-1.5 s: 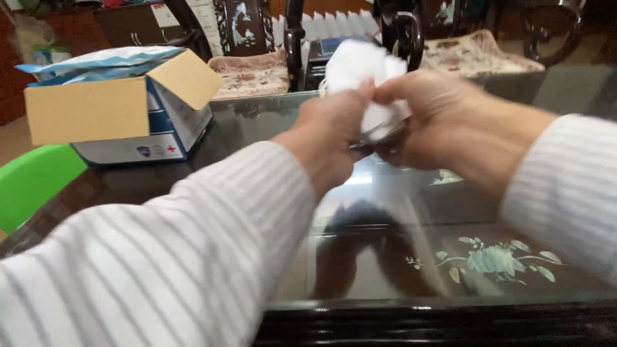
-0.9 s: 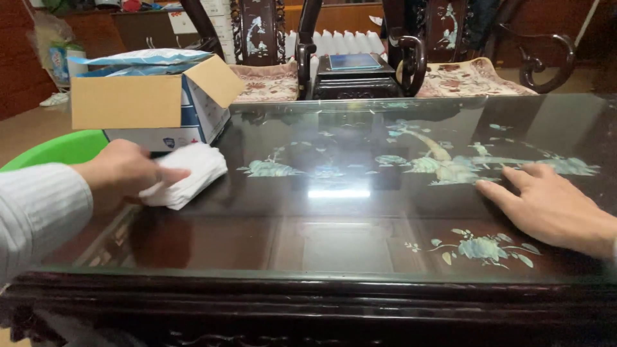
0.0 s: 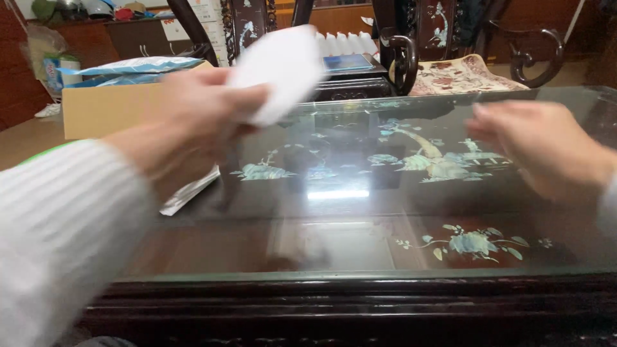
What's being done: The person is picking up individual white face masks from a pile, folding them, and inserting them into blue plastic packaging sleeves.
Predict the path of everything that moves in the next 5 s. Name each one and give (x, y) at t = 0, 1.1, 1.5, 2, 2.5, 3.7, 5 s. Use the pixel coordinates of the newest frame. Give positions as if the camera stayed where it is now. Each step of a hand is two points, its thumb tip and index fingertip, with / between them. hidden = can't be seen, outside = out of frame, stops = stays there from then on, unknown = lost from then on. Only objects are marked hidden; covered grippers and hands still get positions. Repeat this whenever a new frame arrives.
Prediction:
white face mask: (278, 73) (377, 141) (381, 160) (378, 169) (378, 170) (384, 170) hidden
blue plastic mask pouch: hidden hidden hidden hidden (612, 100) (446, 152) (430, 181)
left hand: (269, 95)/(264, 86) (369, 167)/(374, 171) (366, 164)/(375, 168) (365, 163)/(368, 160) (365, 162)/(366, 157) (370, 161)/(371, 158) (414, 154)/(433, 155)
right hand: (476, 110)/(476, 114) (391, 163)/(387, 162) (395, 161)/(387, 162) (462, 126)/(478, 130) (530, 94)/(562, 125) (444, 173)/(464, 178) (426, 159)/(423, 162)

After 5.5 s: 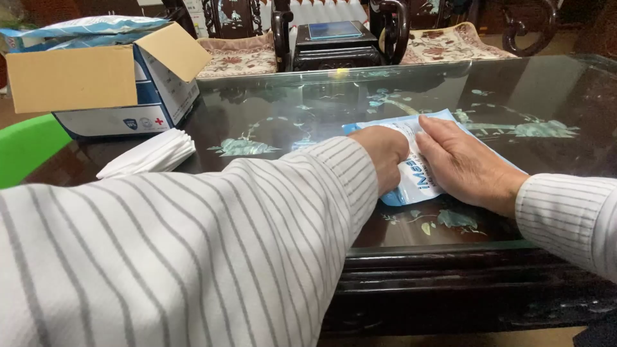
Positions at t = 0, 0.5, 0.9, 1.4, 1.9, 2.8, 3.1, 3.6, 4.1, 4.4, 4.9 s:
blue plastic mask pouch: (422, 157) (423, 158) (424, 157) (533, 141) (533, 142) (541, 116) stops
white face mask: hidden hidden hidden hidden hidden (358, 119) (352, 131) (355, 123) (362, 128) (361, 117) (364, 131)
left hand: (350, 170)/(368, 174) (370, 180)/(375, 181) (340, 146)/(335, 143) (270, 125)/(271, 121) (148, 167)/(118, 170) (357, 106)/(359, 128) (351, 126)/(350, 141) (351, 134)/(349, 143) (353, 133)/(351, 144) (352, 140)/(355, 148) (347, 141)/(352, 140)
right hand: (419, 135)/(416, 121) (410, 141)/(400, 144) (401, 152)/(409, 148) (530, 143)/(524, 135) (526, 132)/(532, 127) (373, 125)/(370, 133) (374, 135)/(373, 143) (377, 136)/(373, 144) (375, 137)/(371, 143) stops

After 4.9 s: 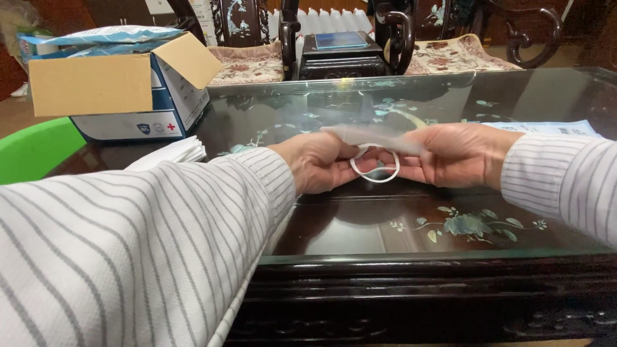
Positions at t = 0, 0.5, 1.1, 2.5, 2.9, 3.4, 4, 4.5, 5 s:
blue plastic mask pouch: (545, 129) (545, 129) (535, 148) (436, 163) (436, 164) (432, 165) (436, 164) (479, 151) (520, 152)
left hand: (357, 148)/(362, 148) (363, 136)/(360, 138) (363, 144)/(364, 142) (403, 171)/(404, 169) (387, 189)/(390, 185) (372, 187)/(388, 181) (372, 135)/(386, 141) (336, 154)/(336, 152) (167, 152)/(150, 153)
right hand: (390, 143)/(380, 147) (399, 128)/(408, 127) (491, 149)/(518, 151) (431, 132)/(435, 149) (434, 134)/(445, 161) (430, 140)/(426, 133) (416, 147)/(409, 147) (471, 149)/(467, 143) (511, 142)/(519, 134)

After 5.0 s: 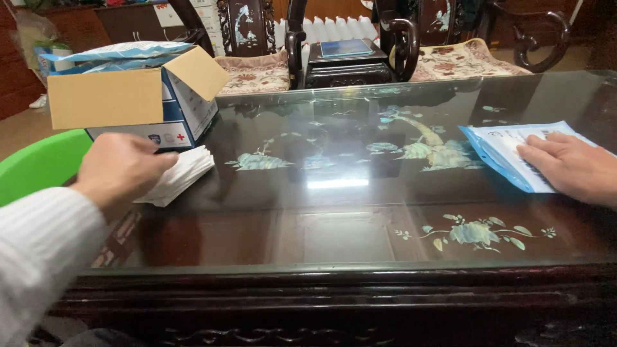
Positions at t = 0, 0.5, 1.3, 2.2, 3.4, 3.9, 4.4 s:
blue plastic mask pouch: (528, 156) (528, 156) (533, 129) (533, 129) (512, 154) (462, 147) (422, 167)
white face mask: hidden (172, 160) (378, 137) (375, 137) (374, 154) (420, 148) (379, 168)
left hand: (178, 160)/(162, 161) (173, 185)/(140, 147) (361, 128)/(362, 147) (366, 153)/(369, 159) (361, 152)/(365, 148) (399, 145)/(407, 138) (375, 141)/(369, 152)
right hand: (519, 146)/(528, 138) (518, 149)/(529, 140) (385, 144)/(382, 151) (390, 153)/(385, 156) (481, 149)/(510, 135) (463, 139)/(465, 152) (419, 128)/(425, 135)

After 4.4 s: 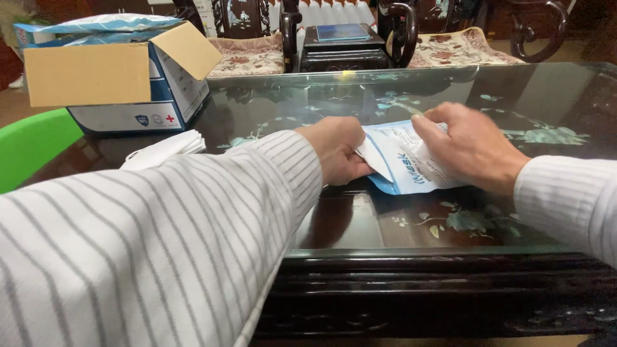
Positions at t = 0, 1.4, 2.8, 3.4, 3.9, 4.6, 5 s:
blue plastic mask pouch: (419, 156) (419, 159) (520, 146) stops
left hand: (371, 129)/(364, 140) (397, 174)/(395, 161) (206, 125)/(196, 123) (163, 167)/(134, 188) (163, 169)/(127, 184) (164, 168)/(136, 180) (165, 167)/(134, 182)
right hand: (417, 116)/(422, 124) (413, 130)/(412, 122) (515, 139)/(524, 132) stops

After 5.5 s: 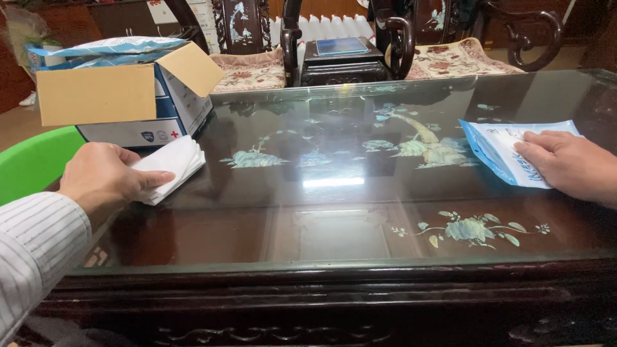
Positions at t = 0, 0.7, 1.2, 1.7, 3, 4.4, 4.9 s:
blue plastic mask pouch: (523, 152) (523, 152) (531, 156) (531, 156) (517, 150) (462, 144) (430, 164)
white face mask: hidden (162, 150) (341, 75) (366, 137) (374, 147) (428, 144) (391, 165)
left hand: (173, 180)/(145, 174) (160, 158)/(145, 153) (311, 84)/(308, 88) (368, 144)/(365, 154) (363, 145)/(365, 142) (415, 139)/(418, 135) (386, 151)/(389, 159)
right hand: (518, 144)/(525, 137) (517, 143)/(524, 137) (435, 43)/(415, 66) (385, 144)/(380, 150) (487, 131)/(520, 121) (472, 156)/(456, 138) (421, 122)/(430, 131)

